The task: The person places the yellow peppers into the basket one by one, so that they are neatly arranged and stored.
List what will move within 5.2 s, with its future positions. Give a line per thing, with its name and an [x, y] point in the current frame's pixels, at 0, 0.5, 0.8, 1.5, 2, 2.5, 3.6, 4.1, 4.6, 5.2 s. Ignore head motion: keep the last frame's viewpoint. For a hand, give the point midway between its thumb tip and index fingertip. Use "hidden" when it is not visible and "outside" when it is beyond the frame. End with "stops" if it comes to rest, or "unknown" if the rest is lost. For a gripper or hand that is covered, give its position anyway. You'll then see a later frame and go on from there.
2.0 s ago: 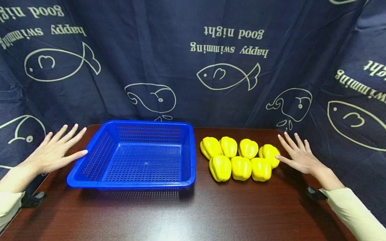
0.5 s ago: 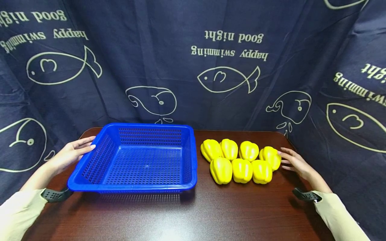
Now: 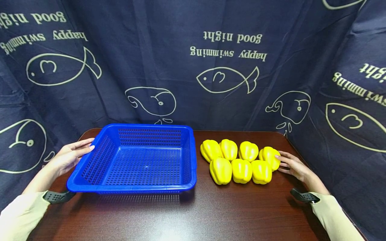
yellow bell pepper: [270, 158] [270, 158] [270, 158] [270, 159] [271, 158] [274, 154] [246, 146] [221, 145] [195, 145] [167, 141]
right hand: [278, 155] [276, 156] [276, 156] [276, 156] [275, 154] [279, 149] [249, 140] [226, 138] [200, 138] [171, 134]

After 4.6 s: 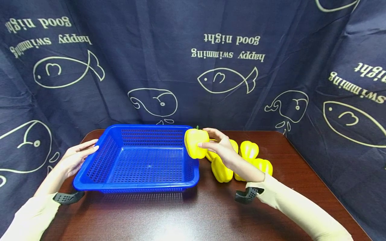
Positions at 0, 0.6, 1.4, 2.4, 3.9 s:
yellow bell pepper: [197, 143] [169, 140] [141, 139] [127, 142] [122, 147]
right hand: [202, 137] [174, 133] [144, 133] [130, 136] [126, 144]

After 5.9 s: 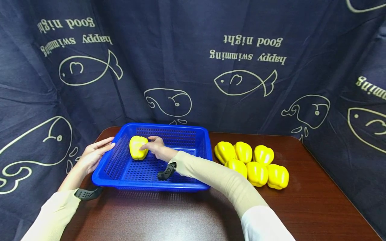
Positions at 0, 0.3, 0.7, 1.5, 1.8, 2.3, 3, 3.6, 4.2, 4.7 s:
right hand: [143, 144] [143, 143] [141, 144] [152, 140] [156, 137] [168, 136] [188, 134] [211, 133] [236, 133] [257, 139]

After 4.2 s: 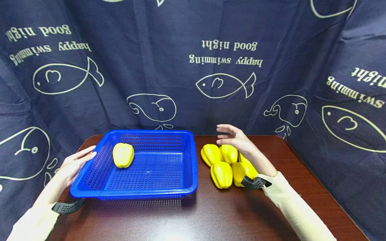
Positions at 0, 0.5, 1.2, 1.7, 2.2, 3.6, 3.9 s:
right hand: [218, 135] [239, 140] [256, 144] [268, 153] [272, 164] [267, 174] [267, 174]

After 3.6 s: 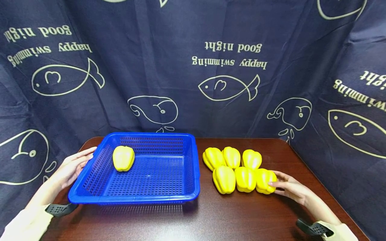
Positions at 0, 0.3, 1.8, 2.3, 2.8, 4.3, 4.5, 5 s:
yellow bell pepper: [265, 181] [265, 182] [268, 180] [271, 175] [265, 166] [219, 151] [211, 150] [189, 149]
right hand: [272, 179] [271, 179] [276, 178] [279, 173] [273, 164] [225, 147] [216, 146] [194, 144]

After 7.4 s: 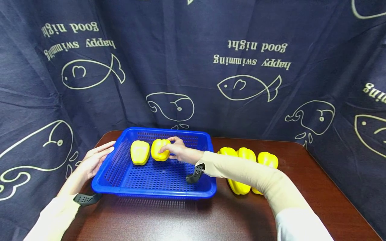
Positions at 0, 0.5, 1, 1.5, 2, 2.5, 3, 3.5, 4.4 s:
right hand: [162, 147] [160, 150] [160, 150] [160, 150] [161, 148] [163, 144] [169, 137] [182, 132] [217, 130]

